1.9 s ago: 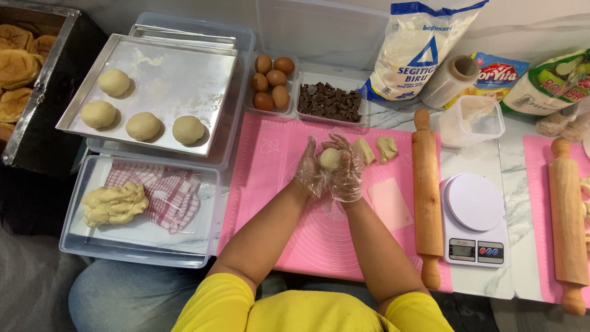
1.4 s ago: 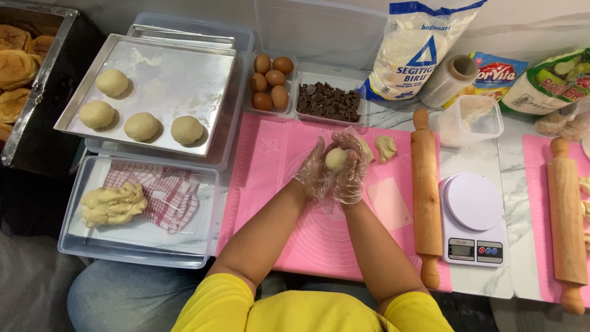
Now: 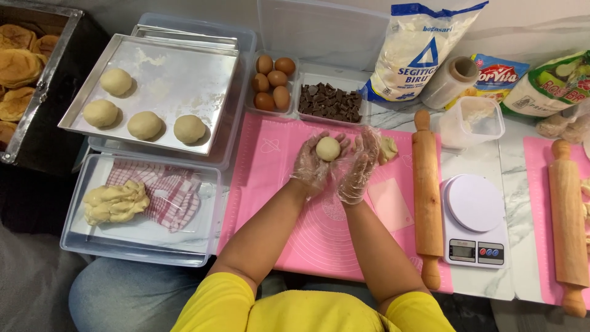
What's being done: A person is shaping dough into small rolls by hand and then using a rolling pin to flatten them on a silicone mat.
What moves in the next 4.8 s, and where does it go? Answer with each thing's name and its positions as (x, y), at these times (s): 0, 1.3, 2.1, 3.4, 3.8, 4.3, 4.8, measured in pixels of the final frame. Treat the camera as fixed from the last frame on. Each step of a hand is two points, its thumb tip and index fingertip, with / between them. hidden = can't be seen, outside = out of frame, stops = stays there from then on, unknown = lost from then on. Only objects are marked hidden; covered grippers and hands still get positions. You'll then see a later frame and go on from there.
smooth round dough ball: (328, 148) (350, 167) (332, 165) (315, 146) (325, 139) (316, 138) (192, 92)
left hand: (318, 136)/(327, 132) (355, 143)/(357, 155) (341, 157)/(336, 135) (312, 129)/(294, 117) (324, 136)/(312, 118) (335, 148)/(316, 117) (219, 106)/(191, 74)
right hand: (332, 145)/(365, 141) (386, 169)/(382, 140) (370, 167)/(341, 130) (366, 142)/(326, 124) (375, 142)/(337, 122) (374, 143)/(345, 120) (376, 145)/(341, 123)

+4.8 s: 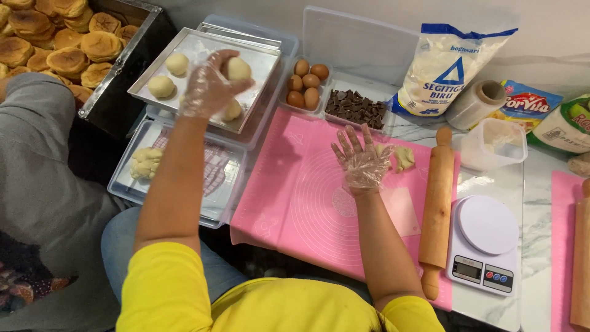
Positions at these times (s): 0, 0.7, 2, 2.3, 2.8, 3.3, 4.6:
smooth round dough ball: (237, 70) (209, 71) stops
small irregular dough piece: (382, 153) (382, 153) (382, 153) (382, 153) (382, 153) (383, 155) (338, 157)
left hand: (257, 85)/(239, 58) (212, 71)/(206, 64) (217, 66)/(207, 53) (297, 104)/(296, 86) (337, 134)/(336, 121) (336, 134)/(332, 125) (346, 163)/(352, 152)
right hand: (393, 147)/(363, 125) (391, 144)/(360, 125) (392, 145)/(363, 124) (390, 145)/(363, 137) (389, 147)/(369, 163) (359, 162)/(369, 146) (332, 153)/(339, 142)

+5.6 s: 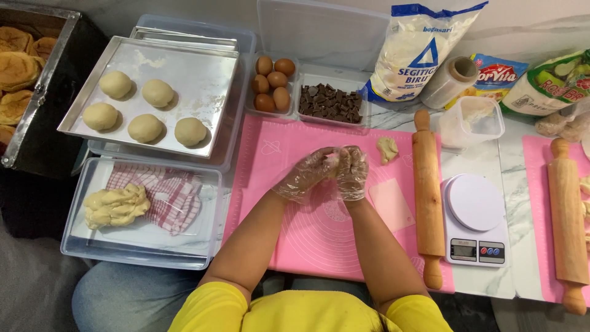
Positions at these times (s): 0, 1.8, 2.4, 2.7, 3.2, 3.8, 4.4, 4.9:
small irregular dough piece: (338, 162) (341, 155) (350, 157) (347, 161) (328, 165) (306, 155) (351, 151) (352, 162)
left hand: (335, 161)/(341, 149) (301, 150)/(326, 152) (324, 151)/(321, 129) (330, 154)/(330, 138) (327, 151)/(330, 137) (288, 132)/(304, 143) (297, 136)/(316, 123) (306, 139)/(317, 128)
right hand: (338, 151)/(339, 153) (329, 160)/(336, 140) (354, 145)/(350, 145) (351, 152)/(335, 153) (335, 161)/(345, 134) (378, 149)/(347, 128) (349, 141)/(359, 130) (373, 149)/(354, 157)

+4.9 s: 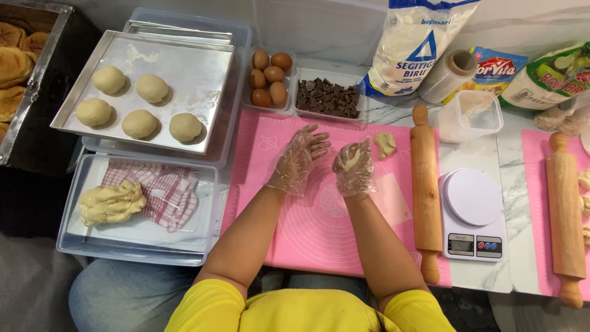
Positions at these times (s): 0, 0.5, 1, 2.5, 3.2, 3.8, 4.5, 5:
small irregular dough piece: (349, 159) (317, 176) (315, 187) (319, 147) (341, 151) (346, 166) (317, 155) (327, 161)
left hand: (302, 136)/(314, 124) (329, 154)/(333, 139) (273, 124)/(281, 116) (323, 150)/(327, 137) (304, 149)/(307, 137) (333, 154)/(333, 135) (333, 157)/(333, 134) (337, 157)/(327, 126)
right hand: (371, 145)/(352, 154) (327, 164)/(334, 129) (298, 190)/(307, 183) (324, 155)/(342, 138) (346, 137)/(343, 134) (344, 146)/(329, 141) (329, 150)/(342, 128) (337, 146)/(341, 124)

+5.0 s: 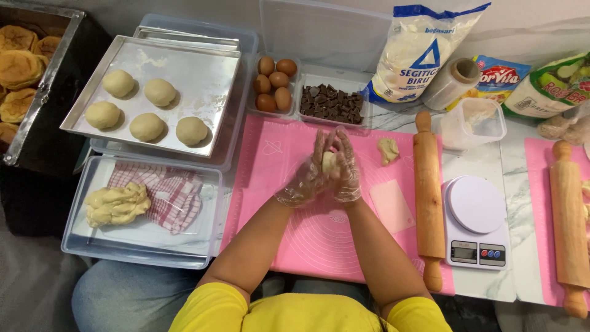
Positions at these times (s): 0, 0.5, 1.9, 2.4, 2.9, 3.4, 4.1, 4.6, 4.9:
small irregular dough piece: (330, 164) (347, 166) (322, 155) (361, 156) (349, 167) (319, 151) (304, 161) (335, 168) (347, 175)
left hand: (340, 160)/(331, 130) (319, 152)/(316, 123) (324, 147)/(334, 144) (296, 140)/(314, 126) (302, 139)/(320, 131) (314, 150)/(318, 130) (296, 134)/(306, 149) (296, 157)/(317, 123) (297, 145)/(322, 130)
right hand: (340, 150)/(344, 128) (360, 143)/(349, 155) (330, 151)/(333, 138) (384, 142)/(366, 147) (368, 145)/(354, 164) (318, 157)/(331, 139) (341, 151)/(348, 138) (342, 147)/(345, 135) (372, 150)/(356, 167)

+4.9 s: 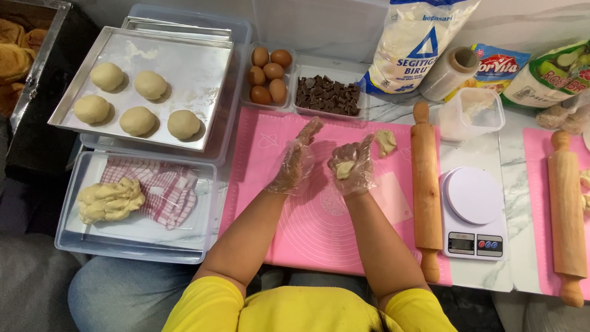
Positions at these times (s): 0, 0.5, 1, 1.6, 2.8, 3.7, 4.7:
small irregular dough piece: (345, 169) (319, 137) (299, 146) (331, 142) (306, 146) (327, 158) (311, 147)
left hand: (292, 140)/(318, 123) (316, 140)/(315, 122) (295, 133)/(299, 122) (293, 137)/(314, 139) (304, 133)/(303, 120) (338, 173)/(336, 141) (321, 146)/(315, 120)
right hand: (370, 144)/(353, 160) (356, 148)/(330, 132) (351, 139)/(349, 130) (331, 141)/(331, 129) (338, 145)/(356, 130) (326, 145)/(327, 134) (323, 168)/(311, 133)

